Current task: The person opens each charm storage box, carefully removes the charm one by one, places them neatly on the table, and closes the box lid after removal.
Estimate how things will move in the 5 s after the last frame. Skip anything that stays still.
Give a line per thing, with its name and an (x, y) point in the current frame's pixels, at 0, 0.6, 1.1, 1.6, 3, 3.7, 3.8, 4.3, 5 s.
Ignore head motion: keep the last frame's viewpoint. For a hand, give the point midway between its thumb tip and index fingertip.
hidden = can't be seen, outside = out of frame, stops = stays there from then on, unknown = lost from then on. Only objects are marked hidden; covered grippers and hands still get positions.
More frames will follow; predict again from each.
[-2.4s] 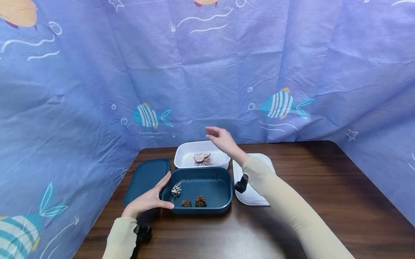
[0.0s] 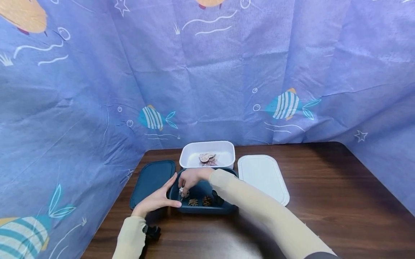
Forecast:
white-tipped pine cone: (183, 191) (186, 180) (201, 163) (224, 146) (280, 136) (286, 147) (286, 148) (287, 153) (287, 154)
right hand: (179, 193) (182, 181) (197, 164) (222, 147) (278, 136) (286, 147) (286, 148) (288, 153) (287, 154)

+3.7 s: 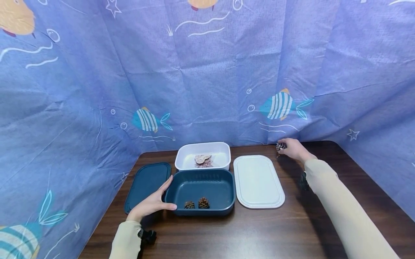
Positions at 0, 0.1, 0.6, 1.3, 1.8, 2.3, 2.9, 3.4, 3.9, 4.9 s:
white-tipped pine cone: (281, 147) (281, 148) (282, 153) (282, 154) (280, 155) stops
right hand: (281, 147) (281, 148) (282, 153) (282, 154) (281, 154) (281, 154) (281, 154) (281, 154) (279, 147) (264, 131)

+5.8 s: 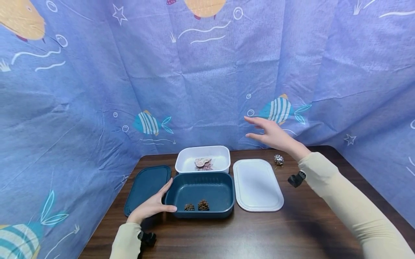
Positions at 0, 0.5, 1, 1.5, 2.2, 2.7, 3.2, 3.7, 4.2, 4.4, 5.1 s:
right hand: (246, 127) (234, 132) (224, 140) (214, 151) (204, 169) (202, 179) (202, 186) (200, 192) (200, 198) (199, 200) (202, 205)

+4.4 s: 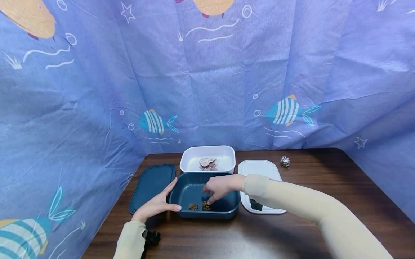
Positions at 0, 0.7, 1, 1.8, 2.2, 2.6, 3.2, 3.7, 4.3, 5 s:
brown pine cone: (207, 206) (206, 206) (206, 206) (208, 195) (208, 181) (212, 165) (236, 142) (258, 134) (278, 135) (288, 149)
right hand: (204, 200) (206, 205) (207, 206) (210, 194) (210, 181) (215, 166) (240, 142) (262, 132) (283, 132) (294, 145)

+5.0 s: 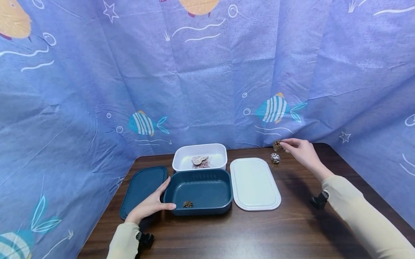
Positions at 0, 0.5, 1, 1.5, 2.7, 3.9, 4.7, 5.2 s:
brown pine cone: (278, 146) (280, 155) (281, 163) (281, 168) (282, 173) stops
right hand: (283, 143) (285, 153) (285, 160) (284, 165) (284, 170) (283, 163) (263, 146) (243, 143)

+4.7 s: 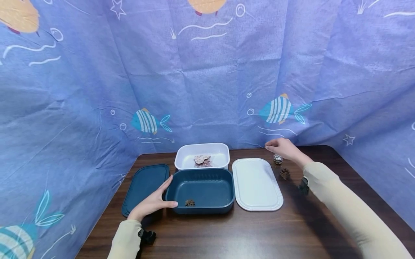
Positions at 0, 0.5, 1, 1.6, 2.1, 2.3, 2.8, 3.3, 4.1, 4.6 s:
small dark brown pine cone: (190, 204) (190, 204) (190, 204) (190, 204) (190, 204) (190, 204) (190, 204) (189, 203) (192, 199) (200, 182)
right hand: (267, 147) (247, 143) (226, 140) (199, 158) (189, 177) (188, 185) (189, 200) (188, 206) (189, 203) (198, 184)

